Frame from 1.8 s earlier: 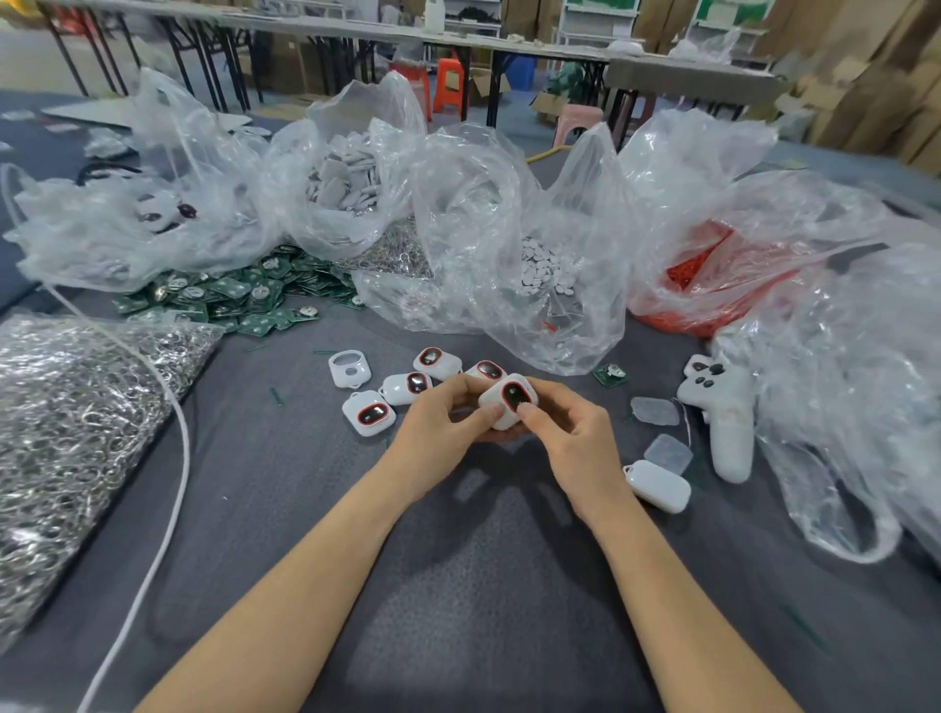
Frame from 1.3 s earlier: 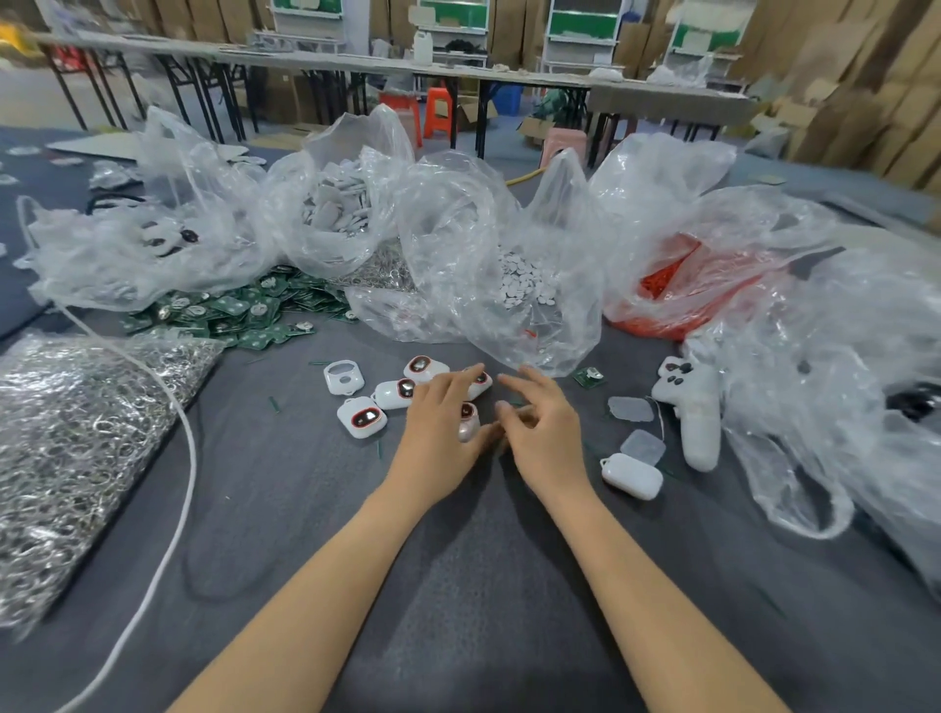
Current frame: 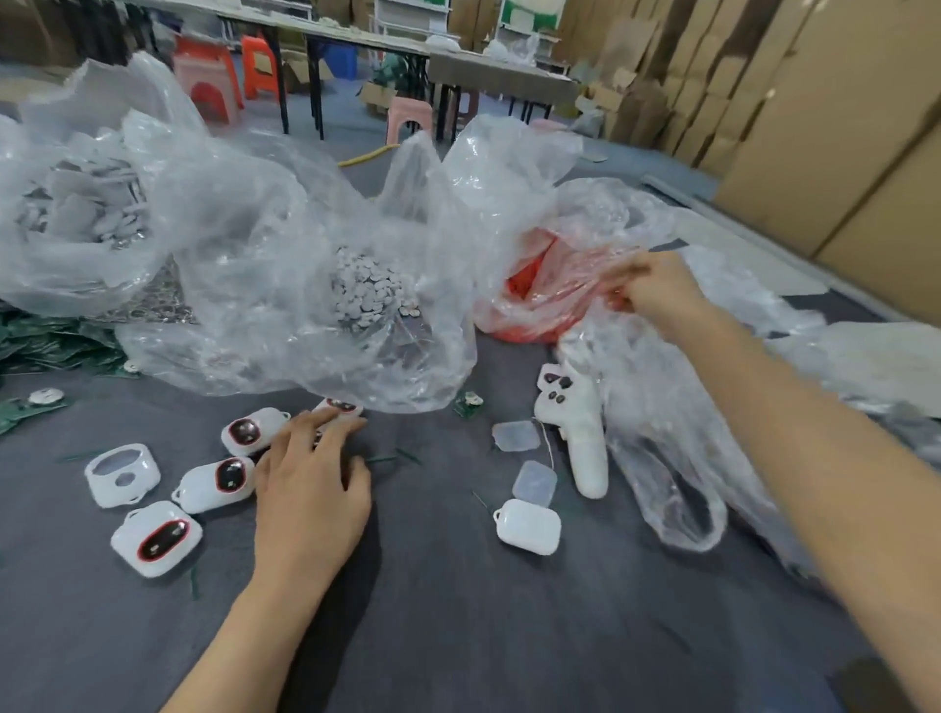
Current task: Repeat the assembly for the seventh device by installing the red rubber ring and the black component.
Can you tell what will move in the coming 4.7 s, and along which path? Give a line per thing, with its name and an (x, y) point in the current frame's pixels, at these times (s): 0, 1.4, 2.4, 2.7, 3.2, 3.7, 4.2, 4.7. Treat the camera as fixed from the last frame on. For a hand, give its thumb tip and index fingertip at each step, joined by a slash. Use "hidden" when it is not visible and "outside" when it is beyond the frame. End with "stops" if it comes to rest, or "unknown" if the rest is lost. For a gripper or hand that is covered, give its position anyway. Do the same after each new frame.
white plastic front shell: hidden hidden (458, 385) (381, 439) (411, 484) stops
red rubber ring: hidden hidden (492, 405) (434, 453) (453, 428) (402, 457) (414, 475) (414, 476)
left hand: (349, 467)/(354, 425) (357, 480)/(375, 457) (398, 444)/(391, 383) (353, 429)/(365, 432) (368, 479)/(395, 439) (390, 458)/(402, 451) (389, 488)/(396, 433) (414, 495)/(410, 457)
right hand: (627, 298)/(602, 283) (655, 350)/(649, 343) (499, 382)/(460, 373) (431, 435)/(393, 438) (467, 422)/(449, 415) (409, 457)/(404, 446) (402, 484)/(399, 464) (411, 484)/(405, 461)

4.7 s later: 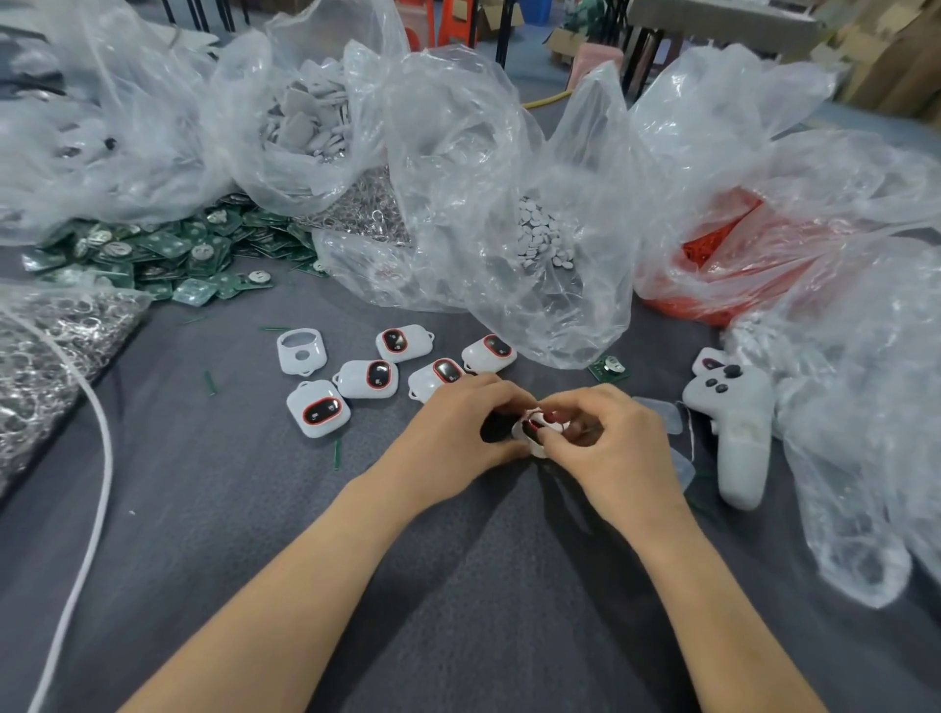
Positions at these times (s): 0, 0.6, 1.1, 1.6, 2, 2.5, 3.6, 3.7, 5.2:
left hand: (537, 441)/(540, 404) (528, 435)/(528, 412) (525, 434)/(525, 414) (527, 436)/(526, 417) (524, 436)/(532, 425) (519, 435)/(528, 426) (537, 454)/(533, 427) (536, 453)/(530, 425) (520, 409)/(545, 436)
right hand: (537, 430)/(535, 405) (527, 432)/(525, 413) (527, 434)/(524, 410) (526, 440)/(529, 407) (527, 439)/(534, 419) (542, 438)/(553, 434) (545, 414)/(541, 401) (550, 413)/(544, 402) outside

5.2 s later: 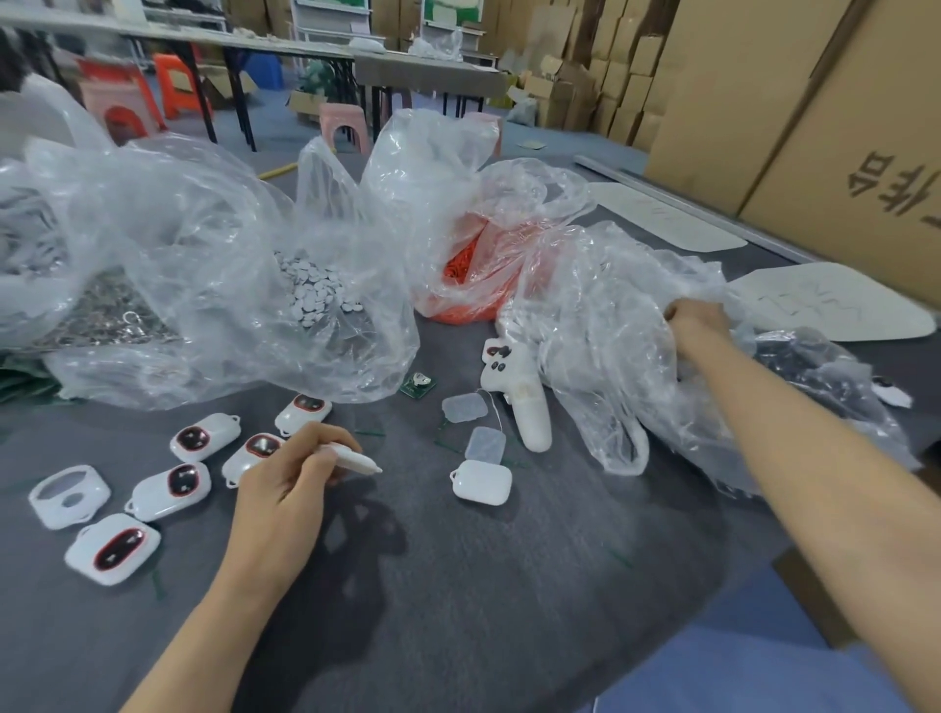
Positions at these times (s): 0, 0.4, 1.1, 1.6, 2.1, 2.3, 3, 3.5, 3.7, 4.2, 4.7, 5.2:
white plastic front shell: (350, 460) (334, 457) (303, 440) (304, 439) (320, 439) (326, 445) (339, 454) (339, 461) (342, 462) (329, 460) (324, 457) (332, 461)
black oval component: hidden (706, 223) (338, 436) (327, 449) (329, 430) (331, 432) (340, 440) (341, 446) (343, 449) (331, 451) (318, 451) (317, 458)
left hand: (337, 451)/(371, 464) (326, 435)/(347, 408) (324, 437)/(314, 400) (320, 454)/(323, 410) (330, 446)/(342, 448) (338, 445)/(350, 450) (336, 443)/(334, 447) (325, 446)/(334, 451) (331, 450)/(334, 449) (326, 445)/(318, 448) (328, 449)/(335, 434) (329, 449)/(318, 428)
right hand: (676, 320)/(672, 318) (690, 228)/(694, 208) (332, 442)/(335, 428) (315, 461)/(326, 440) (338, 432)/(340, 424) (335, 434)/(349, 424) (341, 446)/(331, 433) (345, 457)/(337, 442) (349, 464)/(342, 451) (354, 419)/(347, 416) (350, 307)/(327, 299) (319, 302)/(304, 312)

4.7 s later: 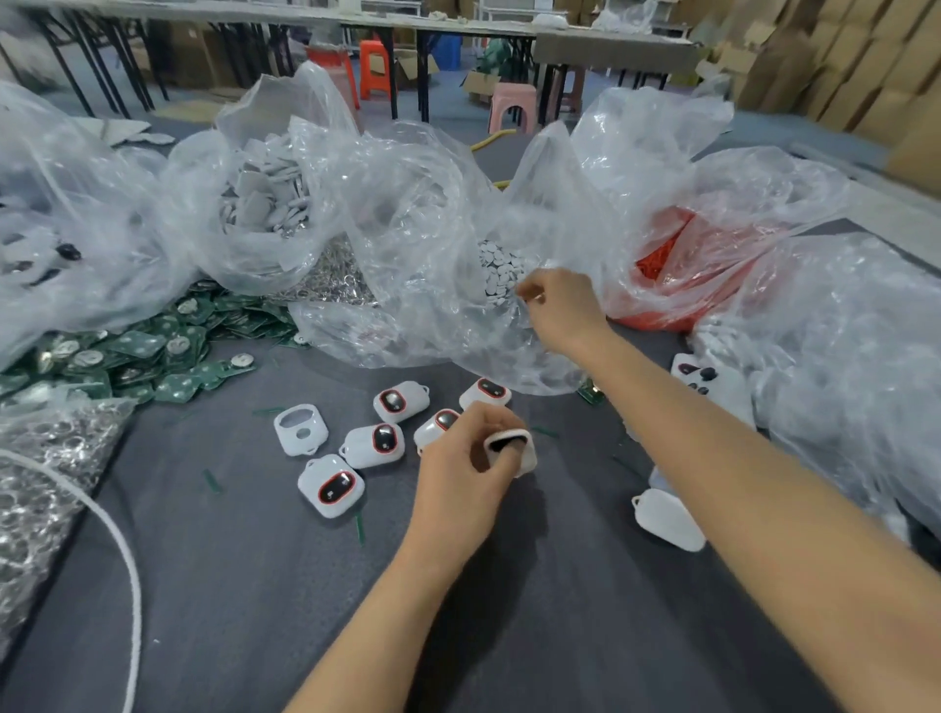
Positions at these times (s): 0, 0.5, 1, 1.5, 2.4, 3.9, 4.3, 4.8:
white plastic front shell: (510, 451) (519, 458) (524, 479) (524, 479) (520, 477) (516, 471) stops
black oval component: (506, 444) (505, 451) (509, 479) (509, 479) (507, 476) (506, 477) (503, 461) (498, 463)
small white button: hidden hidden hidden (533, 437) (536, 469) (525, 468) stops
left hand: (511, 443)/(527, 432) (513, 443)/(514, 423) (492, 430)/(509, 417) (519, 442)/(539, 422) (527, 475)/(527, 418) (513, 451)/(526, 452) (518, 469)/(532, 451) (525, 473)/(531, 452)
right hand: (540, 300)/(517, 288) (503, 289)/(492, 298) (537, 330)/(527, 317) (532, 439)/(547, 419) (528, 471)/(535, 464) (522, 459)/(522, 428) (523, 463)/(517, 434) (516, 463)/(519, 432)

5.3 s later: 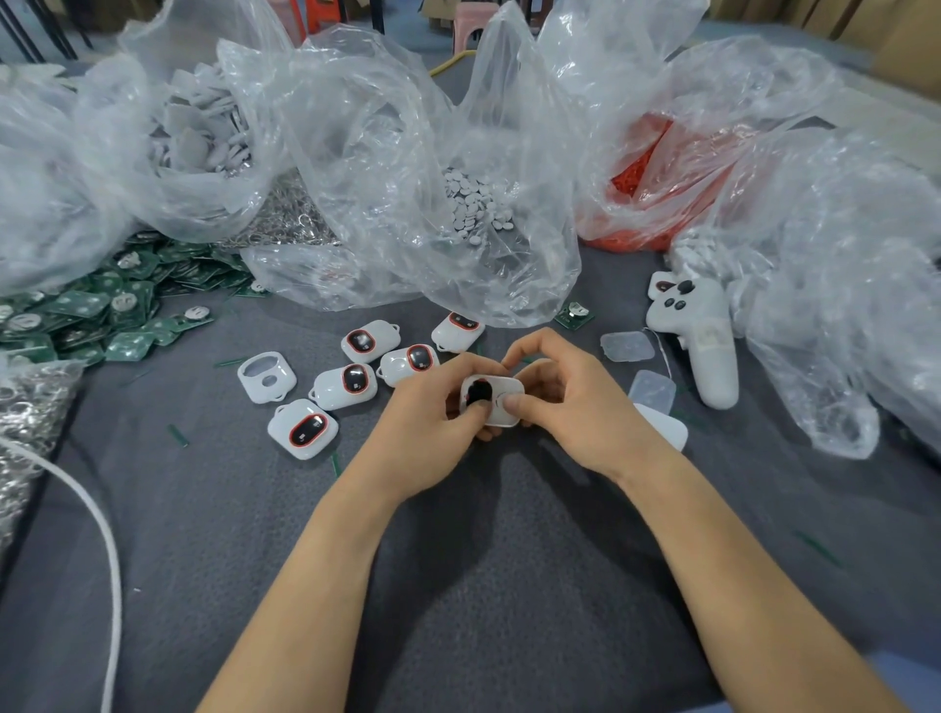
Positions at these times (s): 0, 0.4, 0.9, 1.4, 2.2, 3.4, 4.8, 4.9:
white plastic front shell: (493, 400) (497, 398) (502, 408) (503, 397) (504, 399) (511, 409) stops
black oval component: (479, 394) (486, 389) (492, 398) (489, 394) (493, 408) stops
translucent plastic insert: (626, 345) (626, 345) (626, 345) (626, 345) (617, 346) (513, 361) (524, 398) (512, 379)
left hand: (479, 405)/(512, 380) (488, 402)/(506, 384) (485, 405)/(516, 384) (484, 392)/(498, 381) (481, 374)/(492, 364) (485, 363)/(503, 341) (495, 387)/(502, 394) (484, 375)/(491, 386)
right hand: (498, 399)/(499, 367) (506, 404)/(505, 371) (507, 411)/(499, 373) (509, 388)/(519, 364) (654, 366)/(623, 360) (539, 353)/(541, 323) (511, 380)/(528, 353) (518, 378)/(530, 358)

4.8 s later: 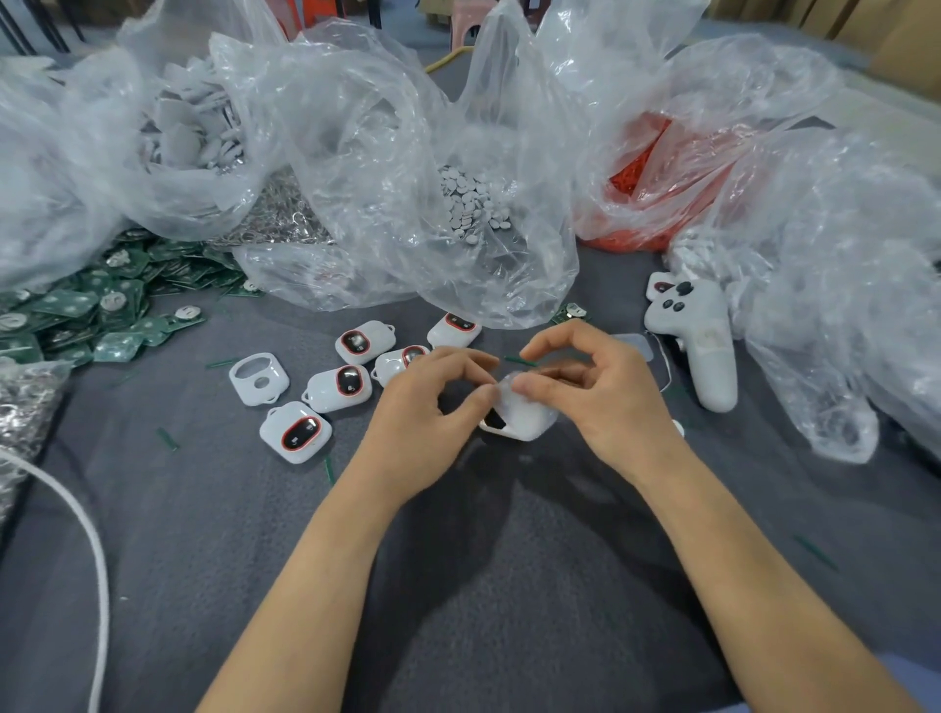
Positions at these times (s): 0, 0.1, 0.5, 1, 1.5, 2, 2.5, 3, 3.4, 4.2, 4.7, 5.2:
white plastic front shell: (510, 418) (510, 418) (512, 416) (514, 420) (516, 426) (520, 427) (520, 426) (520, 426) (521, 425) (521, 420) (503, 408) (492, 407)
translucent plastic insert: (520, 401) (508, 382) (514, 395) (509, 412) (514, 420) (526, 405) (518, 423) (520, 424) (521, 423) (521, 418) (503, 406) (493, 405)
left hand: (491, 390)/(498, 397) (480, 377)/(487, 389) (487, 423)/(493, 359) (502, 434)/(511, 355) (513, 443)/(515, 360) (519, 444)/(516, 361) (518, 444)/(519, 366) (521, 452)/(506, 423) (518, 452)/(498, 436) (527, 448)/(504, 420) (511, 430)/(495, 355) (348, 323)/(340, 280)
right hand: (507, 382)/(524, 355) (514, 381)/(526, 360) (526, 383)/(527, 383) (523, 392)/(522, 392) (525, 401)/(524, 400) (534, 384)/(534, 388) (523, 403)/(522, 403) (515, 410)/(524, 399) (526, 409)/(517, 396) (536, 401)/(511, 396) (526, 371)/(511, 376) (466, 449)/(456, 402)

